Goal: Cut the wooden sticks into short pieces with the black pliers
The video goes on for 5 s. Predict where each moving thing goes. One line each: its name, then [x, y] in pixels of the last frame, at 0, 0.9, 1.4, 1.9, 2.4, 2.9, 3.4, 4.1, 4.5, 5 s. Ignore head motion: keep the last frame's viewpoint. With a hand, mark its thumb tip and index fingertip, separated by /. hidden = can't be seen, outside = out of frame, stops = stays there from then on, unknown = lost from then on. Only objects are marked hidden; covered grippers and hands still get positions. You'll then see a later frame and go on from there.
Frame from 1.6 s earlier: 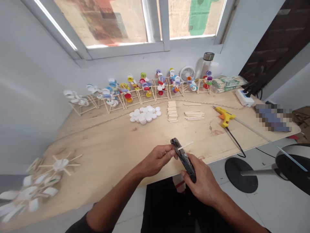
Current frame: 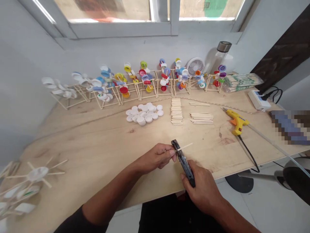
black pliers: [184, 162] [183, 159] [184, 160] [188, 172] [190, 177] [188, 173] [184, 163] [184, 161] [183, 160] [186, 171]
thin wooden stick: [185, 147] [184, 142] [183, 146] [191, 155] [196, 165] [194, 160] [186, 149] [185, 146] [183, 145] [189, 156]
left hand: [176, 152]/[175, 162] [175, 147]/[176, 155] [174, 154]/[173, 157] [179, 165]/[177, 170] [182, 174]/[180, 180] [181, 170]/[179, 174] [175, 157]/[174, 161] [173, 151]/[172, 154] [174, 153]/[173, 152] [176, 166]/[176, 169]
right hand: [185, 175]/[184, 173] [184, 170]/[184, 169] [185, 175]/[185, 172] [190, 187]/[187, 179] [193, 192]/[188, 178] [190, 189]/[187, 180] [186, 178]/[186, 175] [184, 173]/[184, 170] [184, 173]/[184, 171] [189, 187]/[186, 180]

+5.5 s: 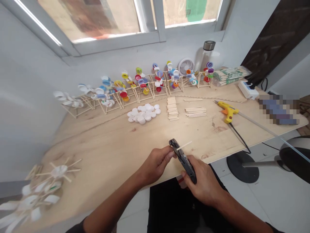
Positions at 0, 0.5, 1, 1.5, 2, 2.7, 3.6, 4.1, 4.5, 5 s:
black pliers: [183, 160] [183, 161] [184, 159] [182, 155] [181, 153] stops
thin wooden stick: [184, 146] [184, 147] [184, 145] [181, 142] [181, 138] [178, 136] [178, 135] [179, 138] stops
left hand: [174, 154]/[175, 161] [174, 154]/[174, 163] [175, 151]/[176, 160] [172, 150]/[172, 153] [171, 145]/[171, 151] [167, 141]/[168, 147] [170, 142]/[172, 147] [171, 141]/[172, 151] [170, 145]/[171, 149] [171, 145]/[171, 149]
right hand: [187, 173]/[183, 166] [186, 173]/[182, 167] [185, 171]/[184, 167] [183, 167]/[183, 166] [183, 162]/[181, 161] [181, 161]/[181, 160] [181, 160]/[181, 158] [184, 163]/[182, 161] stops

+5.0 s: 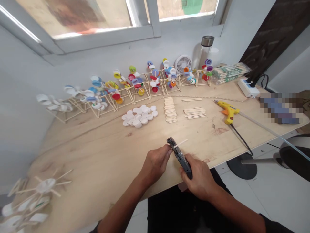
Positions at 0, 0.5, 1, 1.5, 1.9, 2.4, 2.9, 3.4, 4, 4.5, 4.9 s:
thin wooden stick: [180, 144] [180, 141] [178, 140] [178, 140] [180, 143] [183, 150] [182, 149] [181, 148] [182, 146] [182, 141] [182, 144]
left hand: [170, 153]/[171, 157] [170, 151]/[170, 155] [167, 149]/[168, 153] [168, 149]/[170, 150] [171, 153]/[172, 157] [174, 158]/[176, 165] [173, 156]/[174, 166] [172, 157]/[172, 162] [174, 152]/[174, 163] [172, 150]/[172, 153] [172, 154]/[172, 157]
right hand: [183, 170]/[184, 168] [182, 168]/[183, 167] [182, 168]/[182, 166] [181, 166]/[181, 165] [183, 171]/[182, 167] [185, 176]/[182, 169] [185, 175]/[183, 170] [185, 174]/[183, 170] [184, 172]/[182, 169] [182, 168]/[182, 165] [182, 172]/[183, 168]

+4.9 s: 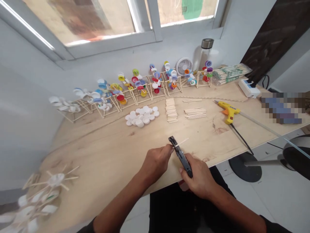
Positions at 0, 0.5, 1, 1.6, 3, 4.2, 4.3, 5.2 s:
black pliers: [181, 157] [182, 159] [181, 160] [181, 157] [180, 153] [217, 148] stops
thin wooden stick: [181, 142] [183, 145] [182, 148] [181, 143] [199, 120] [214, 110] [214, 111] [176, 113]
left hand: [172, 151]/[171, 155] [174, 153]/[175, 159] [174, 153]/[174, 164] [170, 153]/[173, 156] [170, 144]/[173, 151] [211, 113]/[209, 115] [210, 113]/[209, 115] [172, 116]/[173, 117]
right hand: [182, 169]/[182, 166] [183, 172]/[182, 165] [184, 173]/[182, 169] [183, 169]/[182, 167] [181, 163]/[181, 161] [211, 156]/[206, 152] [213, 155]/[206, 151] [212, 158]/[205, 154]

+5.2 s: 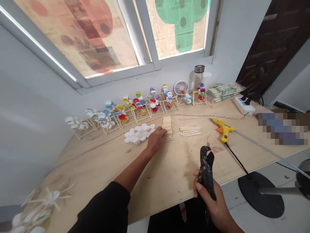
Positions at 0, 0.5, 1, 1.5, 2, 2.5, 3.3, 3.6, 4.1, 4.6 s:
black pliers: [206, 173] [205, 175] [205, 177] [205, 179] [204, 178] [204, 178] [209, 171] [212, 173] [212, 172] [212, 170]
thin wooden stick: hidden hidden hidden hidden hidden [194, 134] [197, 173] stops
left hand: [166, 134]/[168, 135] [163, 137]/[169, 133] [163, 142]/[165, 138] [168, 144]/[169, 140] [184, 138]/[185, 137] [184, 139]/[185, 139] [193, 183]/[191, 184] [178, 169]/[178, 168] [170, 151]/[170, 150] [166, 139]/[166, 137]
right hand: [199, 182]/[194, 177] [197, 185]/[194, 178] [197, 187]/[195, 179] [197, 189]/[194, 182] [197, 190]/[194, 182] [197, 189]/[194, 181] [197, 173]/[198, 165] [197, 172]/[200, 165] stops

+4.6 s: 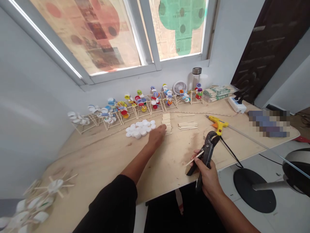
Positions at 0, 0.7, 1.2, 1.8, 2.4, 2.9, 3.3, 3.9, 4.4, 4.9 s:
black pliers: [206, 155] [206, 156] [206, 157] [206, 157] [207, 157] [204, 157] [201, 155] [195, 155] stops
thin wooden stick: [195, 158] [194, 160] [194, 160] [194, 159] [194, 160] [193, 161] [189, 161] [183, 162] stops
short wooden stick: hidden hidden [165, 142] [167, 135] [160, 164] [159, 170] [165, 166] [178, 165] [180, 164] [180, 164]
left hand: [165, 132]/[165, 131] [157, 129]/[158, 128] [163, 146]/[164, 140] [168, 139]/[171, 137] [165, 159]/[167, 152] [161, 161]/[164, 162] [170, 163]/[171, 164] [181, 167]/[183, 172] stops
right hand: [195, 156]/[195, 153] [195, 158]/[195, 153] [194, 159]/[196, 154] [194, 159]/[196, 154] [194, 159]/[195, 154] [193, 159]/[195, 154] [190, 159]/[191, 153] [184, 160]/[185, 154] stops

